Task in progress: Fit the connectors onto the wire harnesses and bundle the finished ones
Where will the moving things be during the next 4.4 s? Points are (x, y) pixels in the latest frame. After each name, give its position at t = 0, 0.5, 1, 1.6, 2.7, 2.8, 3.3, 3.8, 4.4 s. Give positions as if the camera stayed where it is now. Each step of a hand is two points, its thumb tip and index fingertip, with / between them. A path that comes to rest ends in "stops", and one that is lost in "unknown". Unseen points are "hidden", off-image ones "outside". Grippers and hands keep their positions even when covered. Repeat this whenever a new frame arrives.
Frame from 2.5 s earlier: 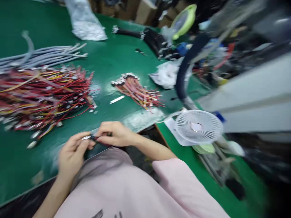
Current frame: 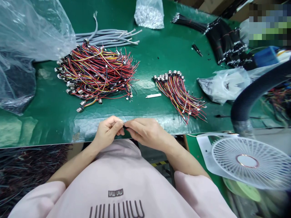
multicolored wire harness with metal connector: (128, 130) (128, 130) (127, 138) (127, 139) (134, 124) (133, 124) (131, 123) stops
left hand: (124, 121)/(123, 127) (122, 119)/(122, 126) (123, 120)/(123, 127) (120, 117)/(121, 125) (119, 118)/(121, 117) (119, 117)/(120, 116) (118, 117)/(120, 116) (120, 117)/(121, 117) (119, 116)/(121, 118)
right hand: (131, 128)/(126, 131) (128, 127)/(125, 128) (128, 129)/(125, 131) (125, 127)/(123, 128) (137, 123)/(127, 123) (135, 123)/(126, 123) (134, 125)/(124, 123) (131, 124)/(124, 124) (131, 125)/(126, 123)

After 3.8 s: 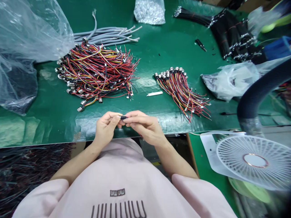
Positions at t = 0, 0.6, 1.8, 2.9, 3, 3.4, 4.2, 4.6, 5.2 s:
multicolored wire harness with metal connector: (130, 122) (129, 122) (132, 131) (188, 87) (183, 89) hidden hidden hidden hidden
multicolored wire harness with metal connector: hidden hidden hidden hidden hidden hidden (87, 83) (122, 113) (128, 117)
left hand: (120, 116)/(122, 116) (119, 115)/(121, 117) (122, 117)/(123, 120) (123, 117)/(125, 113) (125, 118)/(126, 114) (127, 130)/(130, 128) (78, 94)/(86, 92) (122, 120)/(126, 128) (130, 119)/(132, 125)
right hand: (131, 123)/(124, 123) (131, 124)/(125, 122) (127, 123)/(126, 120) (193, 83)/(191, 83) (186, 88)/(187, 89) (126, 95)/(122, 95) (92, 80)/(93, 86) (137, 116)/(132, 114) (165, 113)/(161, 115)

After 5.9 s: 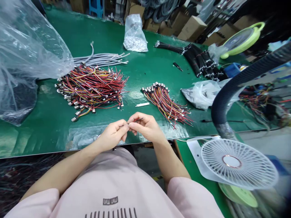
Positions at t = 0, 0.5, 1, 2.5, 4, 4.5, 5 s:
multicolored wire harness with metal connector: (122, 129) (120, 129) (130, 126) (120, 132) (120, 130) (119, 139) (118, 150)
left hand: (130, 125)/(126, 134) (127, 127)/(125, 131) (128, 129)/(126, 136) (112, 137)/(106, 146) (110, 137)/(107, 146) unknown
right hand: (127, 124)/(129, 124) (123, 126)/(126, 127) (134, 118)/(137, 120) unknown

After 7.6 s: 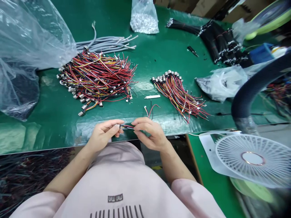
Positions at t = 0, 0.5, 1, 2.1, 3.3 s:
right hand: (137, 130)/(134, 132) (131, 130)/(129, 132) (126, 130)/(123, 132) (134, 129)/(130, 130) (125, 128)/(123, 130)

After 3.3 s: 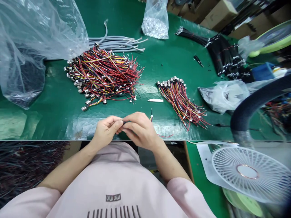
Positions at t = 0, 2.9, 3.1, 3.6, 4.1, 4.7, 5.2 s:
right hand: (129, 128)/(126, 129) (139, 127)/(132, 131) (137, 130)/(132, 129) (131, 133)/(128, 129) (132, 126)/(130, 127) (129, 125)/(126, 126) (128, 126)/(125, 125)

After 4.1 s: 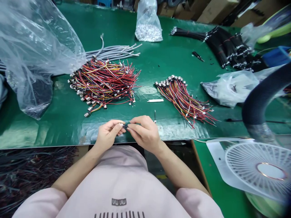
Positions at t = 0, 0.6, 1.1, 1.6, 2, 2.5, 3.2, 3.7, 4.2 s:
multicolored wire harness with metal connector: (143, 129) (140, 128) (140, 129) (137, 130) (169, 118) (182, 94) hidden hidden hidden
multicolored wire harness with metal connector: hidden hidden hidden hidden (101, 103) (101, 103) (98, 106) (77, 138) (84, 108)
left hand: (123, 123)/(124, 124) (120, 122)/(123, 123) (120, 121)/(123, 123) (118, 120)/(121, 123) (116, 123)/(120, 117) (118, 122)/(123, 120) (96, 130)/(98, 125) (54, 142)/(68, 148) (56, 116)/(65, 118)
right hand: (130, 127)/(128, 129) (127, 127)/(124, 128) (125, 127)/(123, 127) (122, 127)/(119, 128) (168, 118)/(170, 128) (183, 88)/(186, 91) (91, 112)/(95, 112) (88, 123)/(88, 120) (117, 113)/(110, 109)

